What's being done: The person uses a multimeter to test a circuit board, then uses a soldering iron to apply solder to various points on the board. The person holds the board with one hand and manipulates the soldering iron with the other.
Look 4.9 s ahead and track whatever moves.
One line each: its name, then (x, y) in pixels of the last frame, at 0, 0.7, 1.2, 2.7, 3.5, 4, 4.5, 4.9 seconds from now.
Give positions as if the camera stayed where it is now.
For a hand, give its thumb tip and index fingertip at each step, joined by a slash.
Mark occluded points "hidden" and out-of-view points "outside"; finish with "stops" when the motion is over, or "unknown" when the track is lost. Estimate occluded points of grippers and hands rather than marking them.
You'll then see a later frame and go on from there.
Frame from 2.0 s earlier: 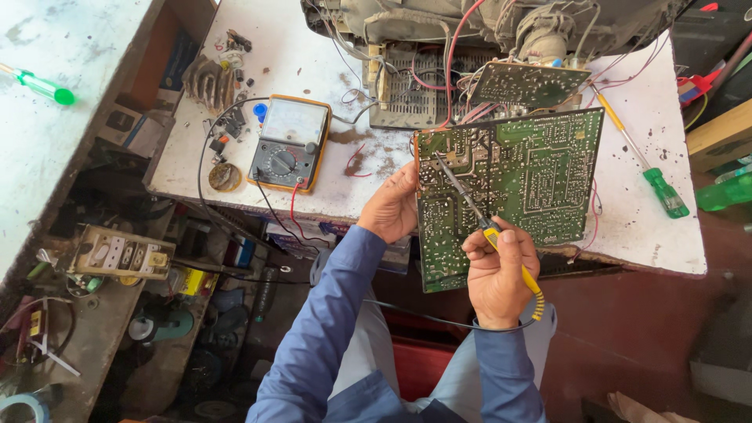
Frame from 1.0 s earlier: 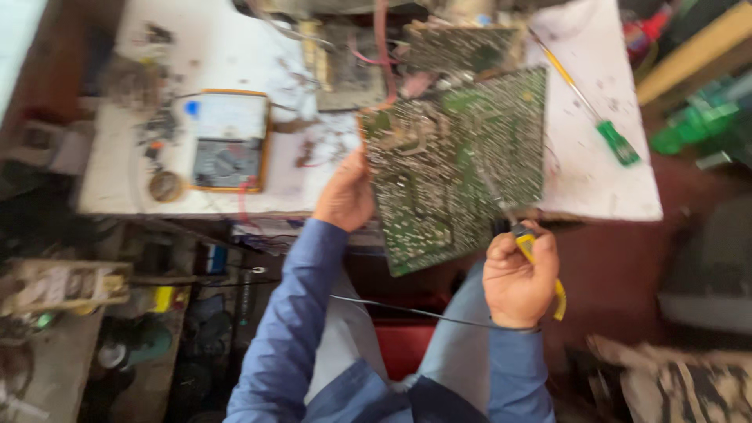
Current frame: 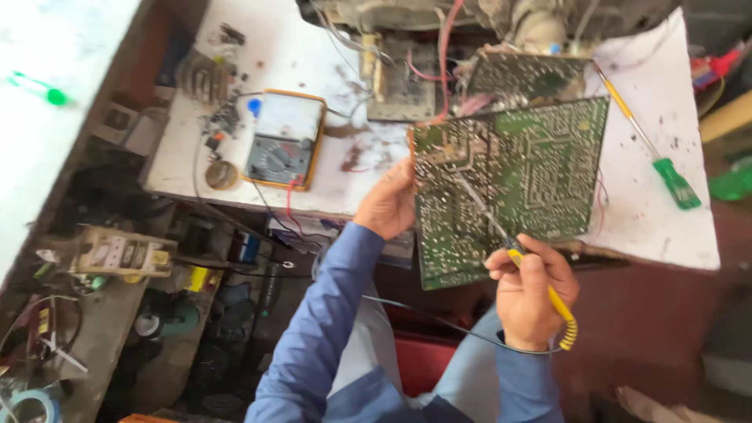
yellow-handled soldering iron: (513, 250) (488, 224) (489, 225) (599, 284) (245, 199) (445, 223) (497, 226) (498, 226)
left hand: (407, 171)/(434, 148) (404, 170)/(432, 149) (406, 172)/(433, 149) (408, 166)/(426, 151) (433, 169)/(445, 164) (422, 170)/(436, 160) (416, 172)/(435, 160) (415, 172)/(436, 159)
right hand: (535, 259)/(527, 238) (510, 230)/(496, 217) (511, 230)/(497, 218) (630, 299)/(602, 279) (231, 201)/(235, 190) (458, 220)/(442, 209) (519, 231)/(506, 218) (521, 228)/(506, 218)

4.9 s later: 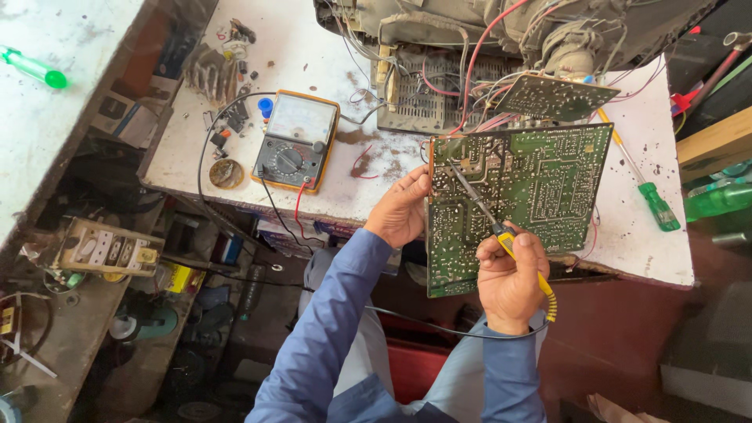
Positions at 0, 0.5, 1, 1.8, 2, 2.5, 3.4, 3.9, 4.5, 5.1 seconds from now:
yellow-handled soldering iron: (503, 236) (504, 236) (505, 234) (622, 303) (607, 292) (506, 230) (511, 235) (509, 231) (533, 253) (557, 279)
right hand: (526, 240)/(511, 228) (525, 243)/(515, 228) (527, 237)/(514, 224) (642, 310)/(621, 311) (627, 305)/(609, 298) (530, 235)/(515, 221) (528, 241)/(522, 226) (534, 231)/(516, 222) (558, 263)/(548, 249) (574, 296)/(567, 278)

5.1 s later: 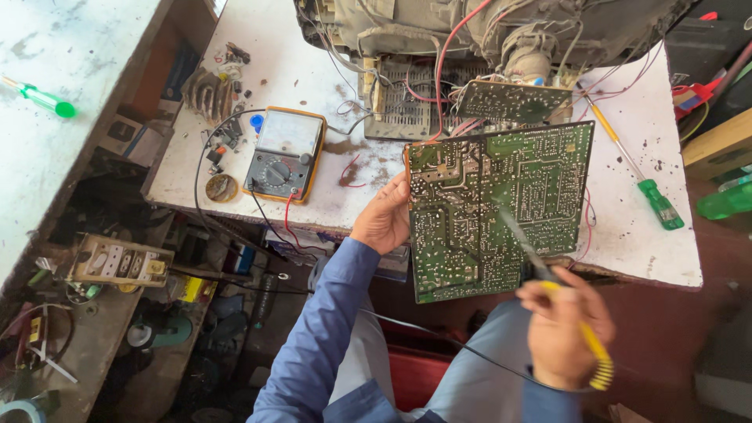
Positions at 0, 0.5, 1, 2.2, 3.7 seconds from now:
yellow-handled soldering iron: (548, 281) (491, 239) (496, 243) (481, 245) (475, 248)
right hand: (565, 298)/(558, 280) (514, 244)/(498, 230) (516, 248)/(504, 232) (500, 251)/(488, 236) (487, 260)/(486, 241)

